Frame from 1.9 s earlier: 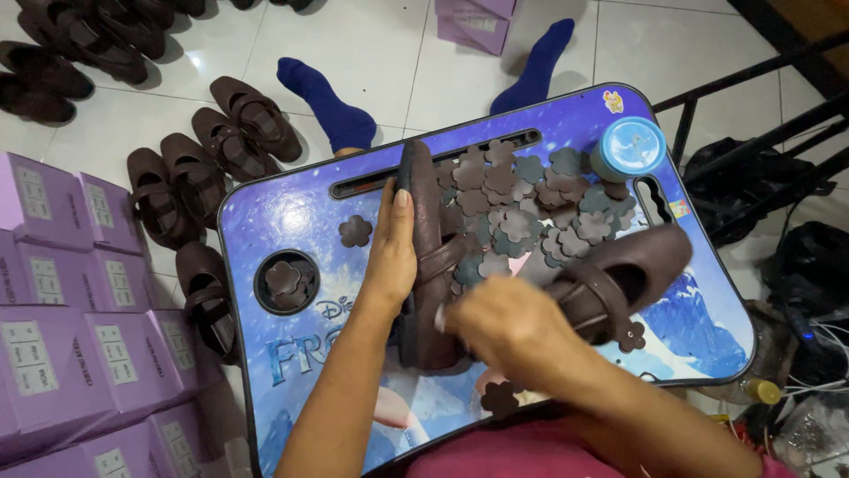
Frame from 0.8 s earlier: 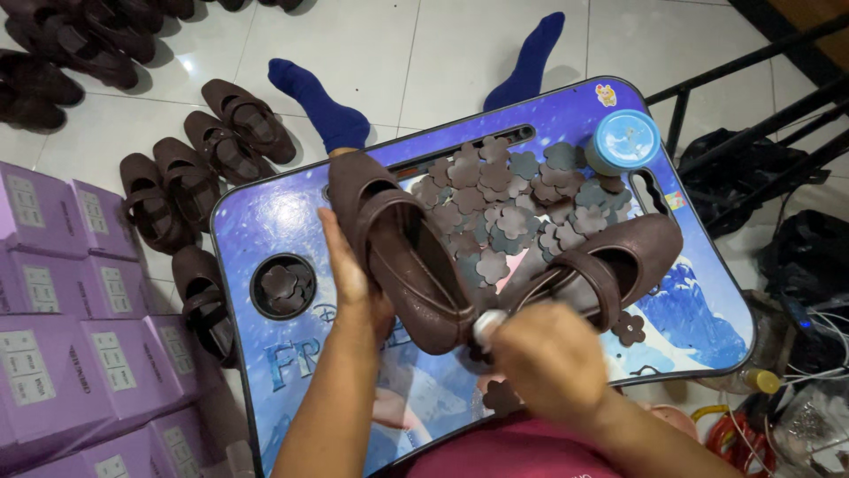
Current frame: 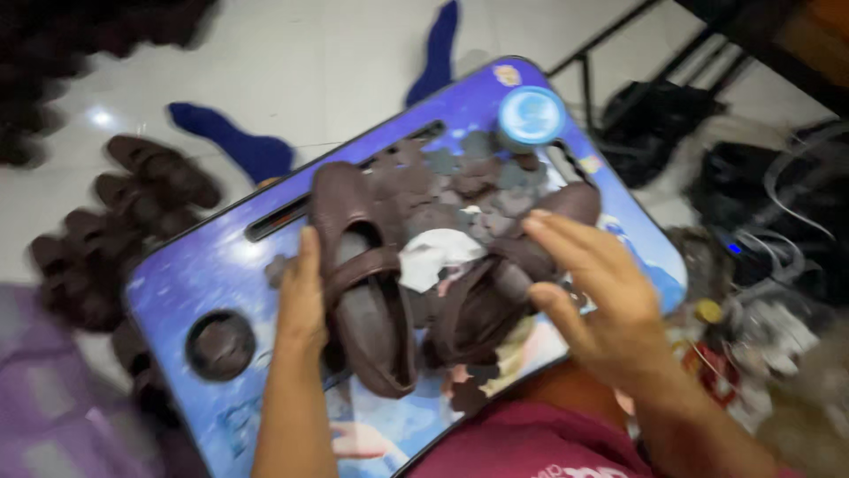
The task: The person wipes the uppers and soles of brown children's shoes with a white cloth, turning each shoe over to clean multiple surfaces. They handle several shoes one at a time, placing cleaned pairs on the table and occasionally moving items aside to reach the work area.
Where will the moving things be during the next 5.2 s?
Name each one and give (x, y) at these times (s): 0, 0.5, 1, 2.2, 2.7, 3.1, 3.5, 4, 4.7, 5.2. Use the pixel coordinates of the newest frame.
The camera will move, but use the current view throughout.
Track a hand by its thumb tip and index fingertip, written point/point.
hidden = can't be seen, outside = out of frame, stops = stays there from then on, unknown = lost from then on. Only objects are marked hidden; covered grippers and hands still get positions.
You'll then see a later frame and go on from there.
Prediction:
brown strap shoe 1: (361, 279) (324, 282) (308, 279) (367, 281) stops
clear plastic container: hidden (776, 345) (771, 347) (567, 201) (442, 199) (388, 108) (341, 66) (349, 79) (353, 96) (353, 96)
clear bag of metal pins: hidden (759, 340) (755, 341) (518, 178) (403, 203) (233, 260) (321, 336) (328, 339) (306, 324) (303, 314)
left hand: (304, 234)/(339, 237) (279, 240)/(288, 216) (259, 243)/(276, 218) (412, 250)/(375, 195) (374, 178)/(354, 157) (200, 254)/(179, 239) (295, 311)/(286, 300) (320, 321)/(306, 305) (323, 320)/(290, 286) (318, 303)/(289, 272)
right hand: (535, 284)/(541, 226) (825, 395)/(830, 389) (721, 357)/(738, 355) (639, 324)/(603, 278) (516, 291)/(483, 259) (462, 178)/(439, 165) (392, 93)/(396, 91) (380, 106)/(378, 96) (412, 74)/(406, 45) (531, 153)/(510, 81)

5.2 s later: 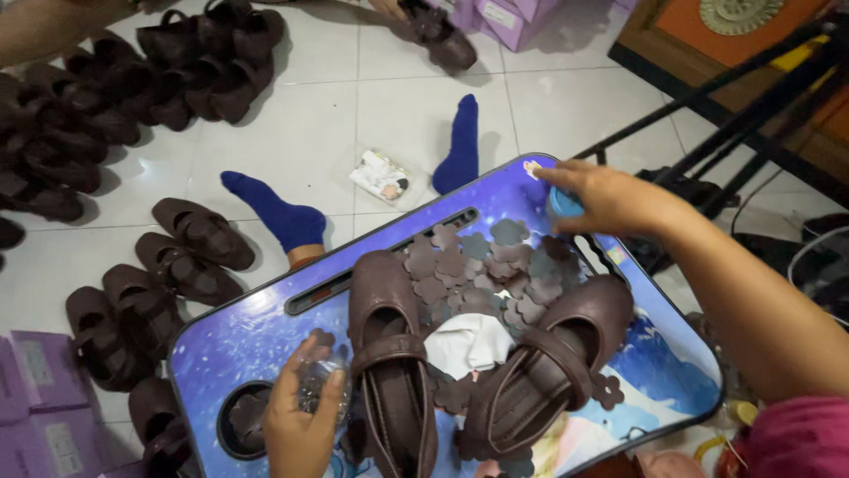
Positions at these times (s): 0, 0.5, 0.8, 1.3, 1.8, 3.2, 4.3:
brown strap shoe 1: (391, 361) (391, 361) (391, 361) (391, 361) (391, 361) (355, 350) (334, 360)
white cloth: (468, 344) (468, 344) (468, 344) (468, 344) (468, 344) (468, 344) (452, 338)
clear plastic container: (385, 175) (382, 176) (394, 168) (322, 42) (322, 42) hidden hidden
clear bag of metal pins: (322, 385) (344, 388) (351, 389) (360, 390) (302, 407) hidden hidden
left hand: (337, 374)/(312, 340) (362, 382)/(337, 352) (395, 373)/(375, 348) (370, 375)/(350, 356) (324, 407)/(290, 409) (354, 434)/(332, 390) (407, 459)/(357, 475)
right hand: (550, 235)/(530, 169) (400, 192)/(398, 180) (412, 222)/(408, 204) (392, 203)/(383, 182) (464, 458)/(349, 339) (725, 427)/(729, 418) (473, 331)/(480, 297)

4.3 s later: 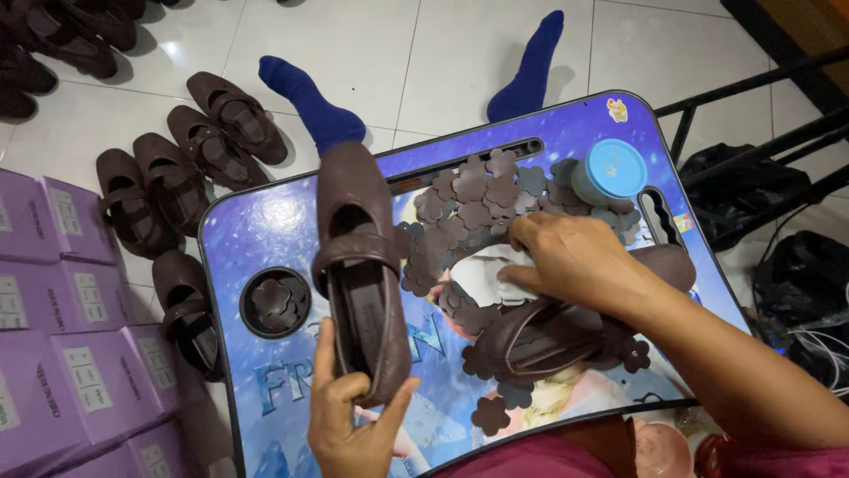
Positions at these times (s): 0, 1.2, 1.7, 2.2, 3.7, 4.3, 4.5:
brown strap shoe 1: (361, 272) (402, 266) stops
brown strap shoe 2: (577, 323) (577, 323) (577, 323) (580, 317) (555, 283) (533, 296) (522, 303)
white cloth: (488, 275) (503, 330) (634, 314) (593, 323) (626, 318) (650, 262) (633, 298)
left hand: (416, 380)/(367, 383) (485, 346)/(481, 327) (501, 392)/(487, 348) (517, 395)/(481, 304) (456, 328)/(473, 321) (485, 379)/(459, 359) (471, 375)/(447, 356)
right hand: (506, 275)/(519, 242) (494, 357)/(504, 332) (624, 311)/(620, 297) (577, 341)/(583, 323) (613, 318)/(620, 300) (631, 253)/(641, 244) (603, 287)/(609, 276)

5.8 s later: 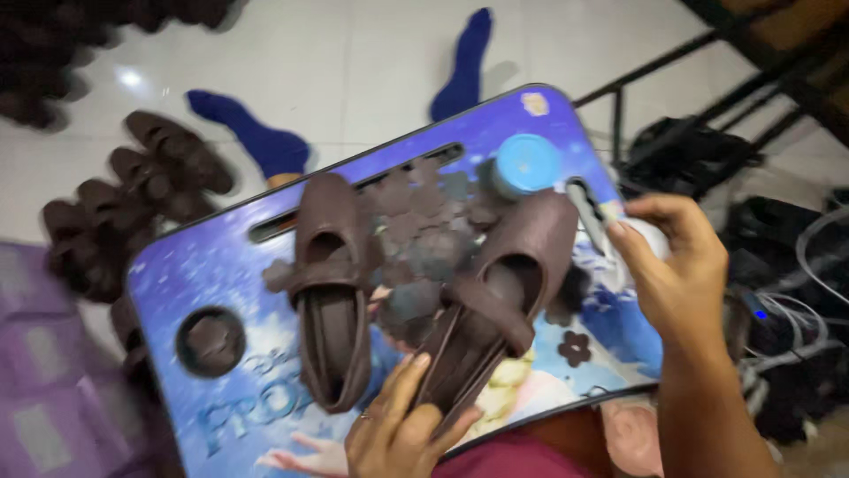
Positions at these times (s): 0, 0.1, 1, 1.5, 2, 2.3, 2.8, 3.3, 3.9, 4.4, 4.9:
brown strap shoe 1: (330, 289) (330, 289) (337, 281) (332, 286) (339, 280) (305, 270) (351, 276) (375, 293) (352, 280) (301, 270) (294, 266)
brown strap shoe 2: (495, 308) (454, 289) (406, 258) stops
white cloth: (631, 246) (622, 269) (557, 279) (556, 281) (549, 265) (571, 288) (521, 302) (532, 261) (522, 279) (524, 286) (525, 298)
left hand: (477, 403)/(426, 409) (468, 387)/(414, 404) (338, 278)/(327, 254) (310, 284)/(303, 279) (389, 378)/(318, 325) (257, 364)/(291, 324) (256, 367)/(320, 335) (260, 371)/(331, 349) (252, 366)/(324, 334) (229, 364)/(293, 322) (225, 357)/(289, 315)
right hand: (618, 227)/(630, 213) (609, 245)/(618, 233) (536, 290)/(543, 255) (536, 291)/(542, 256) (552, 274)/(551, 255) (564, 275)/(562, 255) (511, 295)/(503, 280) (526, 259)/(520, 239) (516, 271)/(509, 255) (515, 277)/(509, 262) (511, 293)/(503, 270)

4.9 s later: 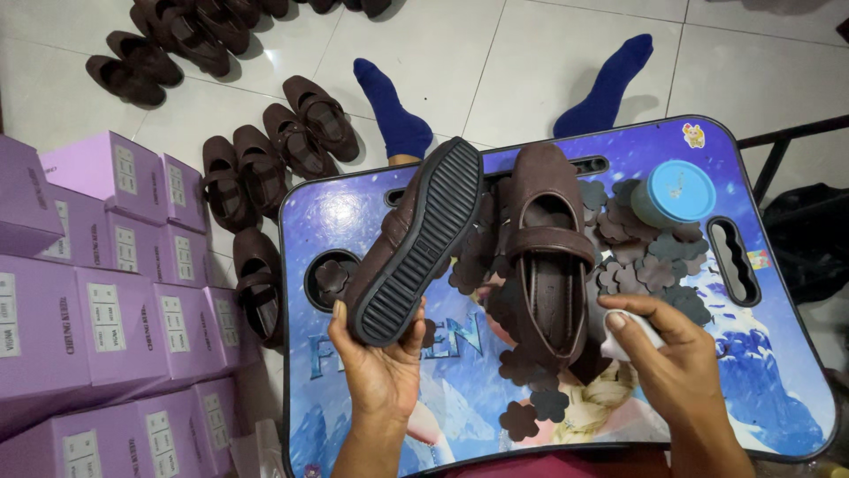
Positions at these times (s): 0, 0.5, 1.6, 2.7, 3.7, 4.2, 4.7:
brown strap shoe 1: (414, 242) (411, 235) (348, 229) stops
brown strap shoe 2: (549, 252) (552, 245) (412, 207) stops
brown strap shoe 3: (259, 285) (259, 285) (263, 281) (346, 212) (499, 257) stops
brown strap shoe 4: hidden hidden (315, 268) (448, 283) (545, 305) stops
white cloth: (626, 335) hidden (568, 370) (626, 365) (607, 395) (615, 453) (608, 457)
left hand: (334, 306)/(392, 286) (446, 334)/(400, 310) (310, 279)/(277, 290) (359, 326)/(338, 311) (618, 440)/(618, 398) (603, 453)/(602, 429) (593, 445)/(595, 434)
right hand: (611, 326)/(607, 301) (544, 371)/(558, 336) (539, 369)/(541, 319) (645, 358)/(633, 323) (611, 427)/(627, 383) (611, 454)/(627, 419) (599, 457)/(616, 439)

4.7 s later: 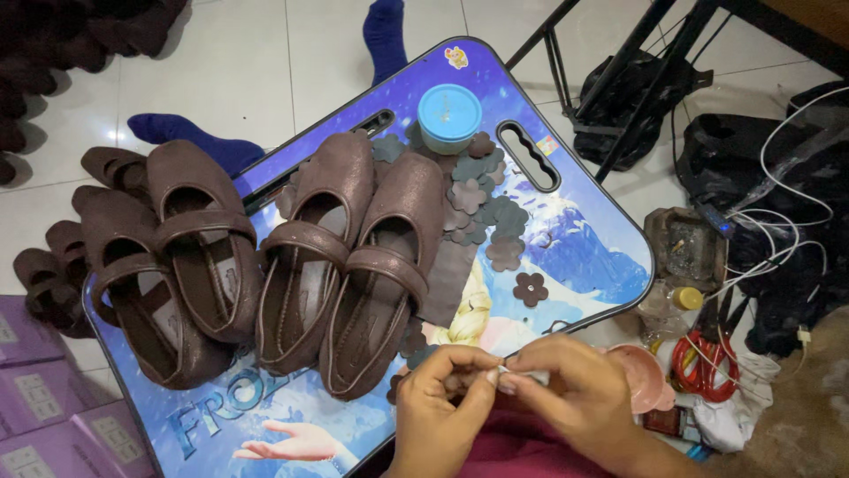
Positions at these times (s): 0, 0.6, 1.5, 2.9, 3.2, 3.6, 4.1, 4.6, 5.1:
brown strap shoe 4: (385, 275) (385, 275) (376, 276) (395, 266) (407, 309) (410, 329) (458, 289) (407, 318) (416, 286)
white cloth: (511, 378) (711, 310) (710, 309) (673, 222) (712, 224) (588, 250) (553, 178) (455, 255) (448, 281)
plastic bottle with yellow cap: (669, 305) (669, 305) (679, 306) hidden hidden hidden hidden (671, 254) (671, 254)
left hand: (493, 375)/(493, 364) (407, 370)/(398, 362) (382, 376)/(314, 354) (421, 366)/(359, 334) (352, 393)/(338, 356) (394, 440)/(349, 408) (441, 395)/(430, 385) (448, 348)/(361, 286) (449, 294)/(399, 246)
right hand: (506, 382)/(513, 359) (707, 304)/(713, 292) (688, 291)/(721, 285) (679, 228)/(681, 218) (721, 215)/(721, 197) (598, 225)/(591, 211) (574, 167)/(565, 150) (472, 254)/(463, 238) (468, 272)/(486, 263)

